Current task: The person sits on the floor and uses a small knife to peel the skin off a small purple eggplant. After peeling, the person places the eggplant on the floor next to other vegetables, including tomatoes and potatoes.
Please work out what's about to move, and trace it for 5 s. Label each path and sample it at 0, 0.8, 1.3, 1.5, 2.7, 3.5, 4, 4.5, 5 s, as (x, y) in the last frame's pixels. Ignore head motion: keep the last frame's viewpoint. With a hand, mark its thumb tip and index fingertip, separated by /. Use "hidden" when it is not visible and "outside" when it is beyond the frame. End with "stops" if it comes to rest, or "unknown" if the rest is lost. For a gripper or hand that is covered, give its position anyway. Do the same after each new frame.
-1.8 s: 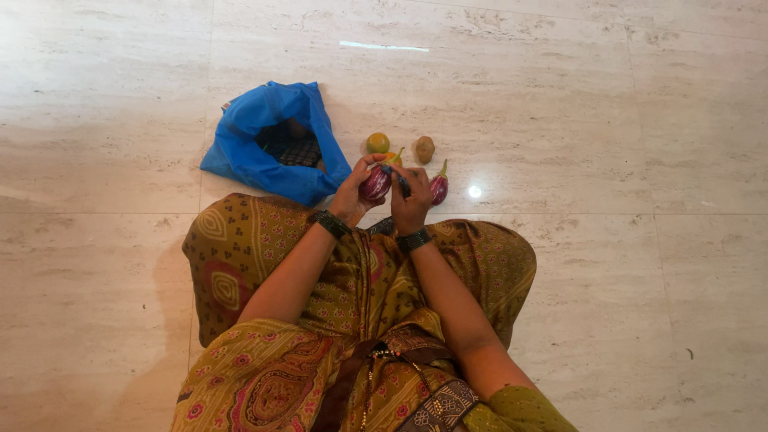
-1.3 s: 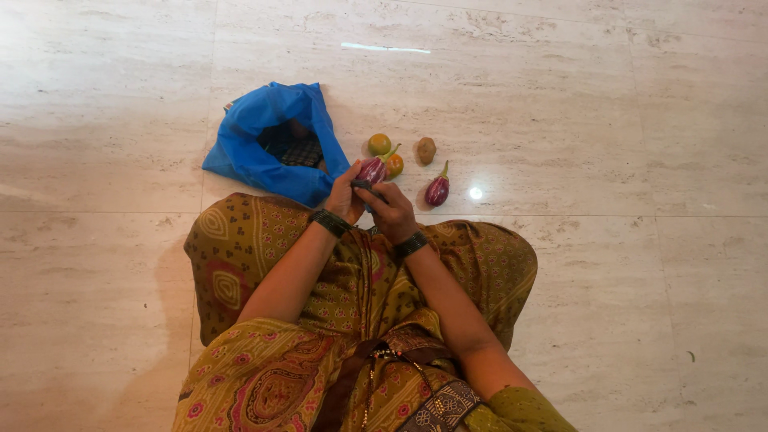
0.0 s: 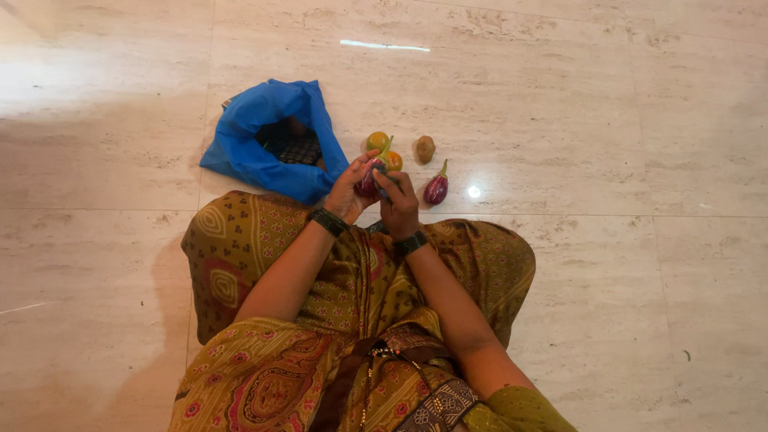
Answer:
small blue-handled peeling knife: (382, 180) (382, 183) (393, 180) (392, 180) (368, 193) (363, 191) (390, 184) (384, 188) (367, 193)
right hand: (382, 190)/(376, 171) (381, 191)/(376, 174) (387, 179)/(386, 166) (389, 182)/(384, 166) (370, 202)/(357, 189) (365, 202)/(353, 189) (383, 183)/(382, 169) (382, 188)/(377, 175) (367, 200)/(360, 186)

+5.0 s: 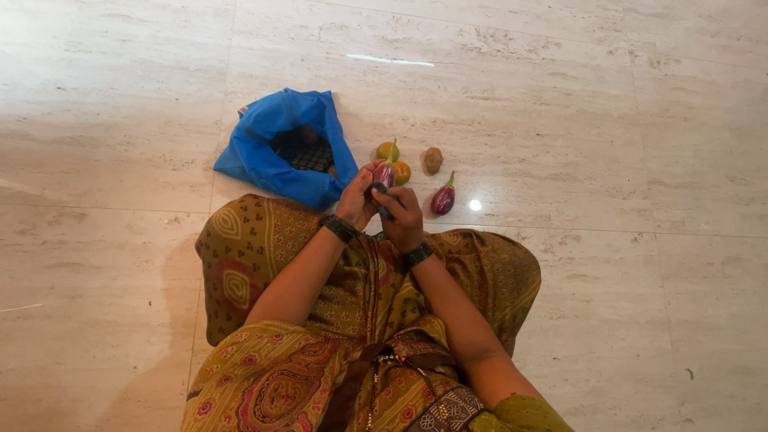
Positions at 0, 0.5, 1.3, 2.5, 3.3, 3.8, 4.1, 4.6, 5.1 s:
small blue-handled peeling knife: (380, 198) (404, 192) (399, 189) (387, 185) (377, 191) (405, 180) (373, 194) (401, 183) (382, 194)
left hand: (369, 169)/(384, 161) (385, 175)/(394, 165) (375, 173)/(385, 162) (358, 160)/(378, 153) (353, 157)/(381, 153) (382, 166)/(395, 163) (352, 157)/(376, 160) (371, 162)/(390, 161) (361, 158)/(382, 165)
right hand: (380, 204)/(374, 191) (397, 185)/(398, 175) (391, 183)/(391, 173) (388, 195)/(379, 179) (378, 201)/(368, 186) (404, 180)/(403, 162) (374, 201)/(361, 184) (401, 181)/(398, 162) (385, 195)/(376, 183)

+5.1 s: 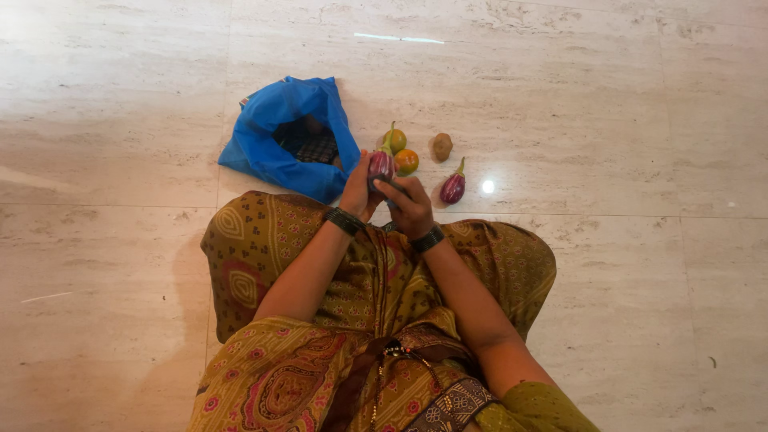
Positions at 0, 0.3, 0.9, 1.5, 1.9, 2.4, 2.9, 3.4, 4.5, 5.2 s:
small purple striped eggplant: (380, 168) (390, 181) (384, 183) (376, 168) (384, 183) (385, 184) (371, 171) (386, 184) (372, 168) (377, 172)
small blue-handled peeling knife: (385, 192) (412, 177) (403, 183) (377, 191) (401, 181) (401, 177) (374, 196) (407, 181) (376, 191) (385, 188)
left hand: (363, 152)/(386, 159) (377, 158)/(396, 159) (377, 158)/(391, 161) (363, 153)/(382, 157) (378, 162)/(389, 162) (375, 162)/(385, 160) (347, 151)/(375, 152) (379, 159)/(394, 157) (362, 154)/(375, 153) (363, 157)/(381, 155)
right hand: (388, 192)/(378, 181) (407, 172)/(406, 157) (400, 182)/(397, 167) (382, 196)/(372, 184) (396, 181)/(395, 167) (401, 176)/(398, 164) (378, 204)/(365, 191) (401, 176)/(399, 161) (376, 200)/(364, 183) (386, 194)/(377, 176)

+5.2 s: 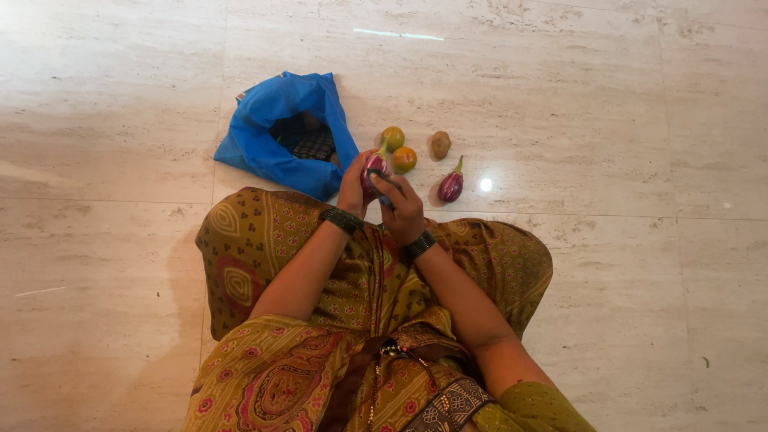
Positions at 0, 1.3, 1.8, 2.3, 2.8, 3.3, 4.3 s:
small blue-handled peeling knife: (382, 187) (403, 179) (373, 191) (398, 181) (387, 187) (373, 186) (386, 190)
right hand: (383, 193)/(374, 174) (398, 172)/(397, 159) (375, 198)/(365, 184) (391, 179)/(390, 163) (389, 186)/(380, 170) (377, 196)/(367, 178) (389, 190)/(379, 176)

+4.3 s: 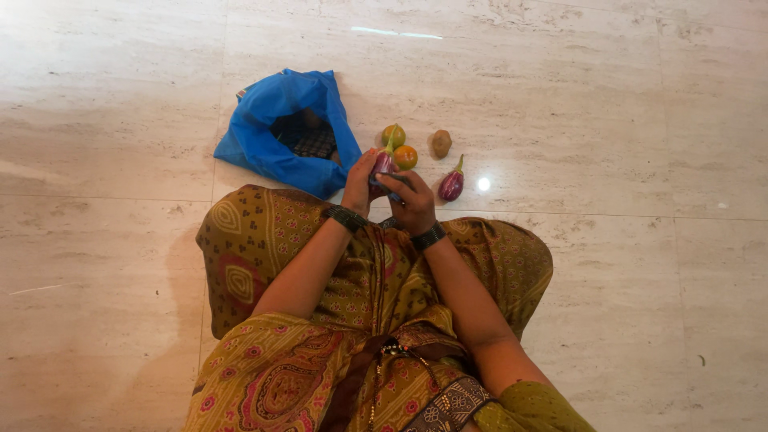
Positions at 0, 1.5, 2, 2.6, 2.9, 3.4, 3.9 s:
small purple striped eggplant: (383, 168) (374, 168) (374, 170) (379, 184) (370, 170) (380, 185) (378, 175)
small blue-handled peeling knife: (388, 188) (380, 190) (379, 188) (399, 179) (372, 192) (401, 180) (386, 189)
right hand: (391, 188)/(381, 174) (386, 193)/(374, 181) (382, 194)/(373, 178) (398, 179)/(395, 160) (376, 202)/(362, 187) (404, 182)/(397, 160) (391, 189)/(381, 174)

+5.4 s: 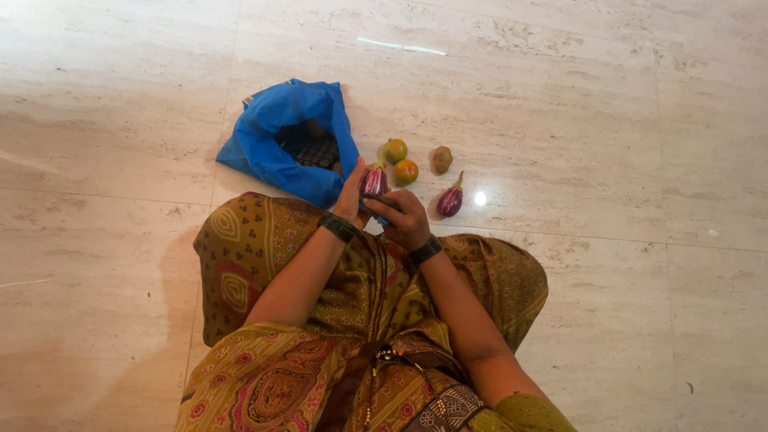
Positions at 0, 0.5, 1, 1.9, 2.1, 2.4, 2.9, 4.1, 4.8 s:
small blue-handled peeling knife: (377, 206) (392, 194) (377, 201) (380, 202) (400, 192) (377, 199) (399, 191) (382, 201) (397, 194)
left hand: (360, 157)/(384, 165) (371, 165)/(387, 168) (359, 160)/(378, 157) (367, 163)/(382, 166) (377, 167)/(391, 167) (366, 161)/(381, 161) (377, 168)/(389, 168) (365, 164)/(384, 166) (371, 167)/(387, 169)
right hand: (379, 211)/(366, 199) (393, 197)/(386, 178) (381, 203)/(370, 192) (386, 204)/(375, 191) (398, 189)/(395, 173) (382, 206)/(371, 190) (396, 188)/(394, 172) (384, 203)/(376, 186) (397, 195)/(391, 176)

